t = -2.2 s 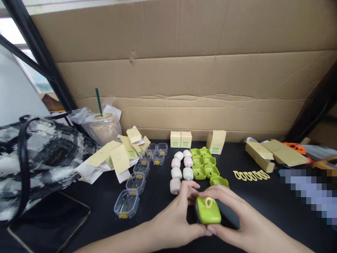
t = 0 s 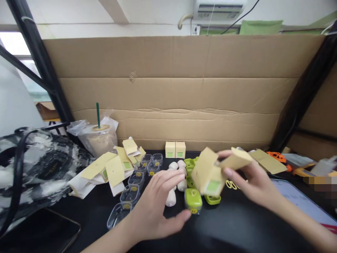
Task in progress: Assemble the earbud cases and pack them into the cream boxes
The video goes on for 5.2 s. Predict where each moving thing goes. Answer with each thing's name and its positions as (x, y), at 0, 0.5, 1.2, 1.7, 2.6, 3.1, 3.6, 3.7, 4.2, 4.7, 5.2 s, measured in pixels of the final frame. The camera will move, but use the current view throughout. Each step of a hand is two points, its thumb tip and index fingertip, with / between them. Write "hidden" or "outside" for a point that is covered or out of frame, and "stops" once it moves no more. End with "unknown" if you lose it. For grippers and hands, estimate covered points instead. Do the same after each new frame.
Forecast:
assembled case with green lid and clear base: (193, 200) (193, 200) (193, 200) (193, 200) (195, 194) (201, 208) (197, 216) (197, 218) (197, 216) hidden hidden
cream box with green picture: (210, 176) (210, 236) (202, 229) (206, 232) (206, 231) (202, 232) (200, 233) (200, 233) (199, 224) (201, 220) (200, 217)
left hand: (185, 212)/(187, 177) outside/(209, 220) (184, 204)/(187, 229) outside/(190, 228) (193, 241)/(195, 216) (191, 249)/(189, 201) (191, 250)/(193, 204) (191, 251)/(194, 205) (186, 238)/(184, 209) (197, 250)/(197, 223) (192, 229)/(186, 200)
right hand: (224, 170)/(218, 158) (208, 248)/(200, 231) (227, 235)/(229, 249) outside/(227, 241) (197, 182)/(197, 187) (207, 198)/(201, 197) (202, 214)/(201, 219) (201, 215)/(199, 221) (216, 204)/(220, 206) outside/(205, 215) (219, 216)/(207, 203)

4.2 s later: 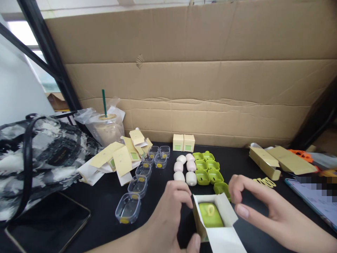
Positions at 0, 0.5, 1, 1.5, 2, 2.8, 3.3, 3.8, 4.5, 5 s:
cream box with green picture: (213, 223) (215, 219) (216, 218) (213, 217) (212, 218) (211, 217) (206, 137) (198, 144) (201, 143) (201, 143)
green plastic lid: (222, 189) (222, 189) (222, 189) (222, 189) (222, 189) (222, 189) (222, 189) (222, 189) (223, 193) (205, 208)
left hand: (197, 236)/(196, 207) (208, 249)/(209, 221) (203, 227)/(198, 197) (204, 225)/(204, 193) (207, 226)/(210, 195) (203, 225)/(206, 198) (204, 252)/(203, 222) unknown
right hand: (232, 204)/(237, 206) outside/(219, 215) (241, 219)/(223, 203) (212, 193)/(204, 197) (211, 192)/(202, 196) (224, 242)/(209, 206) (207, 134)/(206, 129) (197, 140)/(196, 136) (229, 202)/(226, 201) (211, 228)/(211, 233)

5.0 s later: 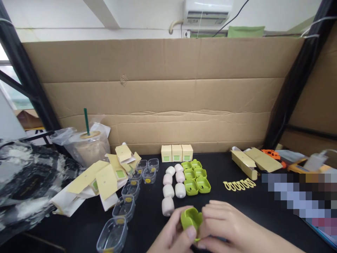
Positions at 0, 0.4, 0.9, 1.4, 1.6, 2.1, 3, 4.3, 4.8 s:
green plastic lid: (192, 221) (190, 219) (195, 221) (199, 227) (197, 225) (196, 224) (197, 223) (206, 239) (204, 224)
small yellow loop: (227, 186) (226, 184) (213, 181) (200, 223) hidden hidden (196, 221) hidden (201, 223)
left hand: (194, 231)/(193, 210) (194, 231)/(190, 202) (198, 228)/(198, 218) (198, 226)/(200, 228) (196, 221)/(198, 226) (192, 222)/(200, 226) (199, 225)/(192, 225) (193, 241)/(186, 251) (197, 230)/(199, 217)
right hand: (200, 243)/(200, 249) (226, 184)/(218, 182) (211, 184)/(211, 183) (201, 225)/(198, 230) (199, 224)/(200, 233) (199, 224)/(198, 231) (202, 224)/(198, 211) outside/(201, 221) (213, 237)/(197, 210)

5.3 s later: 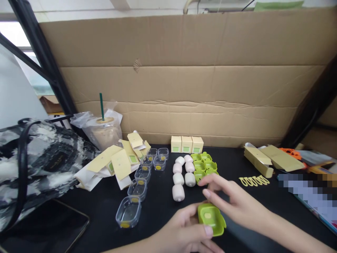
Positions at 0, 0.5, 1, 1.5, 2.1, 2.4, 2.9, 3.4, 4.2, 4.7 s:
green plastic lid: (211, 219) (220, 245) (209, 225) (205, 214) (210, 220) (210, 222) (206, 221) (205, 221) (206, 219) (205, 216)
small yellow loop: (208, 216) (216, 242) (206, 224) hidden hidden hidden hidden hidden hidden hidden
pale pink earbud case: (179, 193) (177, 192) (208, 189) (208, 211) (212, 217) (214, 221) (214, 229) (214, 229) (211, 225) (205, 215)
left hand: (215, 231)/(217, 211) outside/(226, 241) (203, 212)/(220, 236) (196, 202)/(214, 219) (202, 206)/(219, 226) (206, 217)/(218, 225) (203, 225)/(218, 223) (204, 228)/(219, 224) (203, 223)/(214, 227) (196, 205)/(213, 222)
right hand: (205, 193)/(198, 189) (171, 199)/(175, 184) (208, 192)/(203, 177) (213, 217)/(201, 205) (211, 224)/(201, 205) (212, 223)/(206, 219) (213, 233)/(203, 227) (215, 234)/(205, 228) (208, 231)/(202, 233) (212, 230)/(197, 197)

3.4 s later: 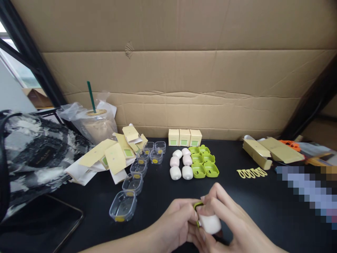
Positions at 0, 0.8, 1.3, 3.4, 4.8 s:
green plastic lid: (202, 214) (201, 213) (200, 210) (219, 187) (206, 205)
pale pink earbud case: (210, 223) (207, 219) (201, 209) (210, 192) hidden
clear plastic base with yellow sticker: (123, 207) (123, 207) (123, 207) (175, 220) (197, 210)
left hand: (200, 222)/(216, 218) (199, 217)/(211, 220) (192, 200)/(209, 215) (176, 232)/(176, 206) (209, 229)/(201, 194)
right hand: (211, 227)/(201, 222) (204, 224)/(198, 227) (208, 223)/(194, 191) (208, 185)/(202, 180) (207, 216)/(199, 194)

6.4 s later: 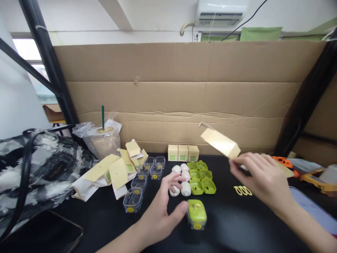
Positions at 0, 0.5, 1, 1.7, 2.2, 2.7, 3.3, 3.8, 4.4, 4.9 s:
cream box with green picture: (220, 143) (179, 202) (186, 199) (196, 218) (196, 217) (194, 219) (192, 220) (190, 197) (175, 183) (190, 203)
left hand: (186, 201)/(181, 174) (167, 180)/(199, 205) (184, 194)/(176, 169) (195, 224)/(191, 185) (193, 220)/(191, 180) (191, 218)/(191, 178) (190, 220)/(190, 189) (169, 197)/(187, 187) (179, 188)/(172, 167) (189, 216)/(179, 183)
right hand: (232, 163)/(233, 167) (228, 198)/(214, 196) (211, 210)/(207, 183) (214, 197)/(209, 177) (214, 205)/(205, 194) (214, 211)/(205, 196) (210, 227)/(205, 201) (212, 204)/(211, 191) (206, 210)/(198, 194) unknown

